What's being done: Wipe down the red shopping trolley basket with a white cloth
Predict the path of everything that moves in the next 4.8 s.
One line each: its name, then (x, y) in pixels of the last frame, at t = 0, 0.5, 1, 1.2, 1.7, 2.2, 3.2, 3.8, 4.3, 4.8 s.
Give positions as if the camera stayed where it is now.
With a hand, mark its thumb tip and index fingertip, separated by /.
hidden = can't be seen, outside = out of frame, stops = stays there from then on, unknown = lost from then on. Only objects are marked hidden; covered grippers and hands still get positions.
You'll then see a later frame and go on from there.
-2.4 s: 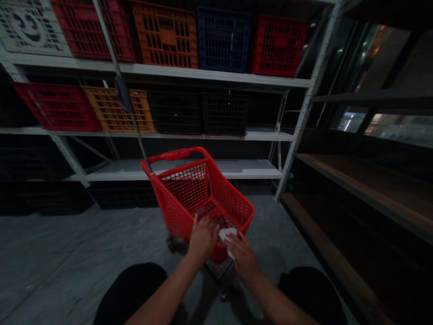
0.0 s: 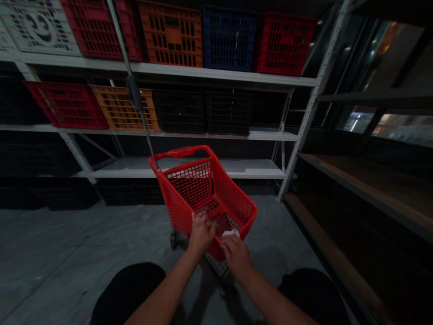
red shopping trolley: (204, 203) (203, 203) (203, 203) (203, 203) (203, 204) (202, 204) (201, 210) (203, 210) (198, 210) (198, 209)
white cloth: (231, 234) (259, 202) (245, 224) (243, 225) (249, 217) (249, 213) (226, 241) (235, 233) (231, 224) (230, 232)
left hand: (214, 223)/(215, 229) (214, 224)/(214, 229) (212, 224)/(213, 230) (212, 224)/(213, 230) (211, 224)/(211, 231) (209, 225)/(210, 231) (198, 236)/(199, 245) (186, 233)/(188, 240) (218, 236)/(216, 241) (222, 240)/(212, 248)
right hand: (223, 245)/(217, 246) (261, 208)/(258, 207) (244, 229)/(244, 221) (243, 226)/(244, 224) (249, 220)/(244, 221) (248, 218)/(245, 220) (226, 255)/(218, 254) (238, 244)/(231, 242) (231, 231)/(228, 234) (229, 239)/(227, 243)

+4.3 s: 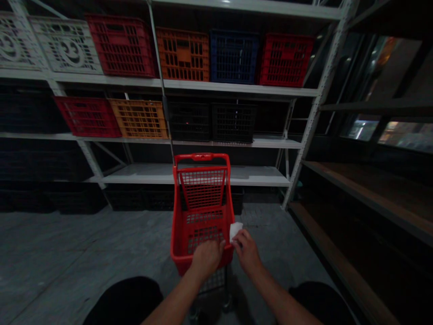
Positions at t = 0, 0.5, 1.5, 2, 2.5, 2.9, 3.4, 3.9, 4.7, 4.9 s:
red shopping trolley: (203, 216) (203, 214) (207, 213) (209, 213) (208, 210) (206, 208) (208, 208) (211, 210) stops
white cloth: (235, 231) (234, 239) (228, 227) (223, 225) (232, 206) (215, 214) (215, 219) (217, 214) (231, 201) (255, 186)
left hand: (223, 242)/(220, 248) (227, 247)/(216, 255) (213, 250)/(204, 258) (201, 248)/(195, 256) (191, 239)/(188, 248) (211, 230)/(206, 234) (209, 236)/(204, 240) (199, 235)/(194, 240) (193, 231)/(187, 238) (190, 230)/(184, 237)
right hand: (236, 238)/(232, 240) (233, 246)/(231, 250) (224, 239)/(220, 242) (221, 235)/(215, 235) (234, 210)/(229, 208) (214, 226)/(208, 223) (214, 233)/(207, 231) (219, 223)/(213, 225) (233, 211)/(227, 211) (256, 192)/(251, 190)

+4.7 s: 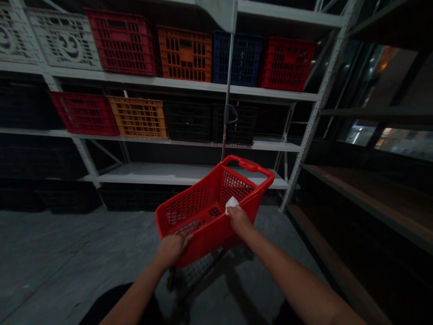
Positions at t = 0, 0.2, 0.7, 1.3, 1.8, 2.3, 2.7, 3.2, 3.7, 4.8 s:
red shopping trolley: (214, 213) (213, 213) (213, 210) (212, 211) (211, 215) (208, 216) (206, 214) (205, 214) (205, 213) (201, 212)
white cloth: (231, 204) (256, 189) (220, 206) (264, 186) (274, 187) (276, 191) (253, 205) (256, 210) (261, 200) (246, 203)
left hand: (192, 235)/(185, 242) (189, 234)/(183, 241) (211, 213)/(207, 218) (209, 217)/(201, 223) (202, 219)/(193, 226) (191, 220)/(185, 224) (236, 205)/(233, 208) (241, 204)/(234, 211) (234, 205)/(227, 213) (219, 210)/(215, 217)
right hand: (233, 214)/(227, 214) (257, 195)/(252, 193) (218, 214)/(214, 217) (263, 193)/(259, 189) (270, 196)/(267, 191) (279, 198)/(274, 193) (247, 218)/(241, 216) (252, 218)/(245, 216) (265, 208)/(259, 206) (253, 201)/(249, 203)

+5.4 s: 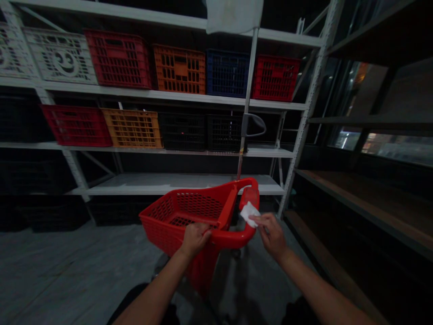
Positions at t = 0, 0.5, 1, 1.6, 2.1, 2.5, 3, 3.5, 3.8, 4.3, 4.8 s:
red shopping trolley: (200, 224) (206, 224) (207, 225) (205, 224) (211, 218) (215, 215) (218, 216) (223, 218) stops
white cloth: (250, 214) (248, 220) (249, 197) (241, 200) (241, 198) (243, 193) (251, 190) (230, 210) (246, 207) (251, 212) (247, 200)
left hand: (211, 229)/(207, 237) (211, 228)/(207, 237) (206, 225)/(204, 232) (257, 230)/(244, 226) (241, 227)/(233, 224) (233, 227)/(227, 219) (220, 223)/(217, 215) (207, 215)/(209, 216) (205, 212)/(205, 219) (201, 210)/(200, 219) (224, 208)/(211, 214)
right hand: (260, 225)/(253, 220) (258, 237)/(251, 233) (260, 203)/(253, 197) (250, 204)/(240, 202) (245, 195)/(240, 198) (247, 192)/(243, 197) (255, 197)/(248, 193) (238, 228)/(226, 217) (247, 226)/(239, 212) (256, 229)/(246, 220) (250, 218)/(238, 207)

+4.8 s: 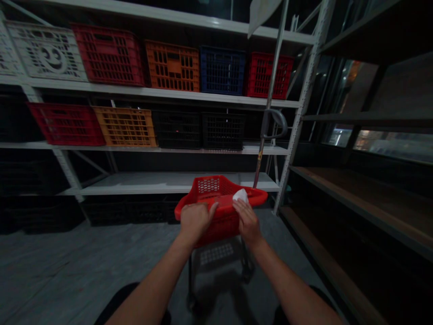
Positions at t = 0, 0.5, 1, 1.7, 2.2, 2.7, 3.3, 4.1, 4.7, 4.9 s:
white cloth: (240, 197) (241, 200) (239, 200) (236, 200) (234, 206) (245, 210) (257, 205) (233, 208) (226, 212) (220, 213)
left hand: (217, 205)/(205, 211) (212, 208)/(201, 214) (205, 208)/(195, 215) (198, 208)/(190, 215) (192, 206)/(186, 211) (192, 202)/(188, 208) (192, 195)/(191, 199) (186, 188)/(187, 184) (214, 211)/(216, 210) (208, 210)/(211, 210)
right hand: (242, 214)/(231, 203) (245, 199)/(242, 201) (242, 202)/(238, 202) (241, 206)/(232, 207) (240, 213)/(229, 208) (251, 228)/(240, 218) (267, 218)/(259, 207) (236, 209)/(229, 206) (236, 226)/(228, 212) (228, 230)/(217, 218)

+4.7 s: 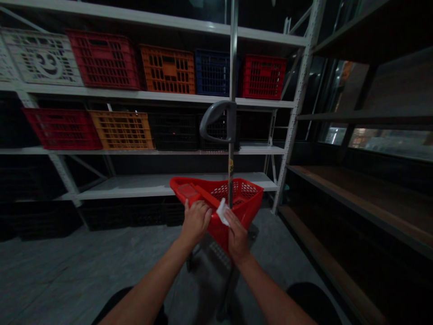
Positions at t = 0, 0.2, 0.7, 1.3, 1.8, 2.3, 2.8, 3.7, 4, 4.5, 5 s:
red shopping trolley: (221, 208) (220, 207) (221, 207) (221, 212) (221, 216) (218, 219) (218, 222) (213, 224) (217, 222) stops
white cloth: (223, 211) (216, 212) (224, 211) (225, 210) (222, 213) (219, 219) (182, 206) (180, 203) (190, 184) (177, 211) (183, 217)
left hand: (210, 210)/(213, 209) (204, 210)/(207, 210) (214, 210)/(206, 217) (195, 211)/(188, 219) (182, 211)/(177, 219) (166, 210)/(165, 217) (172, 214)/(169, 221) (162, 221)/(160, 230) (162, 222)/(160, 231) (166, 218)/(163, 227) (167, 212)/(163, 220)
right hand: (232, 225)/(224, 211) (224, 229)/(213, 218) (232, 218)/(222, 206) (233, 224)/(222, 212) (232, 227)/(220, 215) (229, 233)/(215, 223) (191, 209)/(180, 212) (188, 209)/(179, 211) (193, 181)/(190, 187) (184, 218)/(173, 221) (187, 226)/(173, 225)

